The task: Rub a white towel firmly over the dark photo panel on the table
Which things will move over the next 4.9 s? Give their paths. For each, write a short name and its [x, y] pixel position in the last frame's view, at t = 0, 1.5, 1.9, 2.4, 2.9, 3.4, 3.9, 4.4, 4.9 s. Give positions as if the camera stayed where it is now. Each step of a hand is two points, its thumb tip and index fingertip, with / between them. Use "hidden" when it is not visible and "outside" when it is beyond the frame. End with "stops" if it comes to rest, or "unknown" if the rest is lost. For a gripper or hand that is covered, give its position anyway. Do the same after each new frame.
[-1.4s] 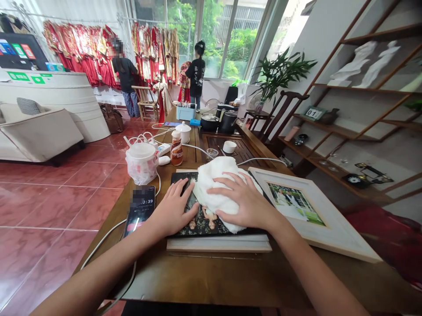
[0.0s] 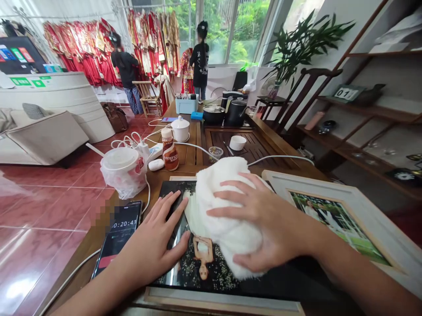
white towel: [229, 211] [228, 237] [221, 244] [239, 221] [247, 224] [254, 221] [247, 229] [215, 248] [224, 240]
left hand: [186, 232]/[189, 199] [185, 241]/[188, 206] [185, 251]/[187, 214] stops
right hand: [239, 257]/[211, 218] [240, 278]/[208, 244] [228, 289]/[192, 263] [229, 264]/[211, 224] [233, 262]/[219, 232] [242, 246]/[231, 219] [238, 257]/[223, 224] [220, 315]/[193, 258] [219, 299]/[197, 259]

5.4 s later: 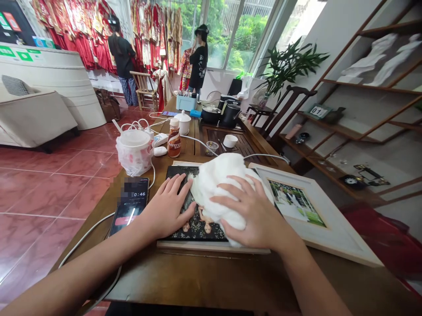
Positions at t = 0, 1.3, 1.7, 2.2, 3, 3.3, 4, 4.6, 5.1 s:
white towel: [229, 191] [228, 190] [249, 182] [235, 187] [271, 184] [361, 182] [352, 223] stops
dark wedding photo panel: [216, 205] [216, 205] [216, 205] [216, 205] [229, 209] [230, 210] [224, 211] [226, 214] [232, 220]
left hand: [195, 204]/[194, 181] [195, 203]/[193, 181] [196, 203]/[193, 181] [195, 203]/[194, 181] [195, 196]/[196, 185] [201, 189]/[198, 181] [221, 178]/[216, 172] [227, 183]/[213, 174] [233, 186]/[216, 174]
right hand: [222, 220]/[211, 202] [223, 220]/[210, 206] [237, 200]/[231, 190] [230, 213]/[219, 202] [281, 199]/[277, 181] [390, 197]/[402, 179] [307, 275]/[314, 244] [300, 250]/[297, 225] [311, 246]/[301, 222]

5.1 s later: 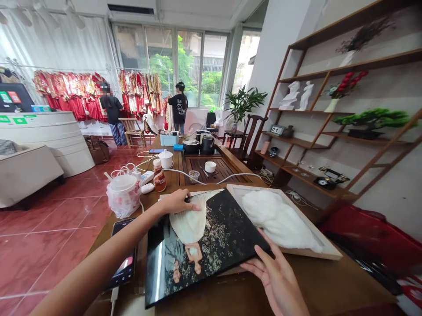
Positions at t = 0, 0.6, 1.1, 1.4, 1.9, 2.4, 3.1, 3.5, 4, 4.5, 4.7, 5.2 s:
white towel: [280, 221] [280, 221] [280, 221] [280, 221] [280, 221] [280, 221] [280, 221] [267, 217] [275, 206] [208, 219] [200, 228] [199, 227]
dark wedding photo panel: [201, 239] [197, 257] [211, 249] [202, 242] [197, 230] stops
left hand: [202, 210]/[192, 201] [183, 204]/[180, 207] [166, 230]/[163, 243] [176, 255]/[176, 253] [207, 271]/[200, 267] [203, 277]/[199, 269] [199, 289]/[203, 280] [185, 271]/[195, 261] [184, 247]/[191, 217] [182, 248]/[188, 217] stops
right hand: [256, 246]/[257, 230] [251, 204]/[245, 192] [270, 231]/[235, 222] [252, 249]/[236, 233] [232, 209]/[227, 206] [228, 211]/[223, 209] [232, 218]/[233, 215] [258, 222]/[261, 203] [271, 198]/[272, 192] [221, 224]/[212, 203] [211, 233]/[202, 208] [205, 209]/[200, 201]

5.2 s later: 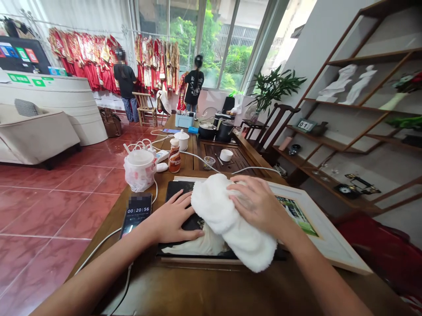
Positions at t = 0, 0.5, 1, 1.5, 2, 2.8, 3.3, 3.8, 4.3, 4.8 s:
white towel: [232, 219] [229, 203] [231, 200] [228, 218] [229, 222] [231, 218] [230, 220] [237, 204] [238, 205] [236, 216]
left hand: [203, 237]/[209, 205] [204, 239]/[202, 196] stops
right hand: [235, 201]/[229, 191] [213, 213]/[204, 186] [218, 211]/[208, 191] [225, 239]/[206, 217] [223, 241]/[203, 221] [222, 230]/[208, 212] [220, 234]/[206, 217] [226, 211]/[216, 199] [225, 209]/[217, 196] [223, 225]/[211, 209]

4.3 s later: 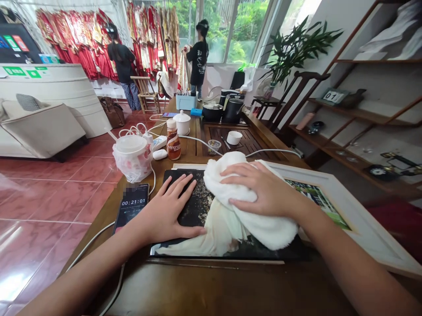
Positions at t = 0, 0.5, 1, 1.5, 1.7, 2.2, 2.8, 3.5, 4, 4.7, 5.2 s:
white towel: [249, 198] [246, 216] [238, 220] [251, 198] [237, 225] [250, 193] [247, 199] [243, 214] [241, 211] [245, 199] [246, 198]
right hand: [231, 203]/[221, 186] [228, 225]/[213, 204] [219, 236]/[204, 215] [225, 201]/[217, 186] [217, 242]/[200, 218] [226, 196]/[217, 180] [229, 203]/[217, 184] [226, 222]/[211, 202] [222, 223]/[207, 203] [225, 209]/[212, 192] [227, 202]/[216, 187]

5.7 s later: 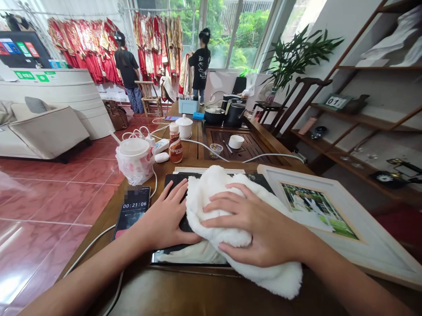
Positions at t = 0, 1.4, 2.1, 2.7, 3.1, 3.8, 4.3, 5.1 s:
white towel: [241, 228] [240, 226] [249, 207] [250, 203] [241, 229] [242, 223] [251, 202] [251, 208]
right hand: [223, 249]/[204, 230] [220, 250]/[203, 214] [227, 215]/[216, 193] [231, 202]/[219, 185] [220, 247]/[203, 219] [226, 247]/[205, 214] [230, 200]/[219, 184] [225, 214]/[214, 192]

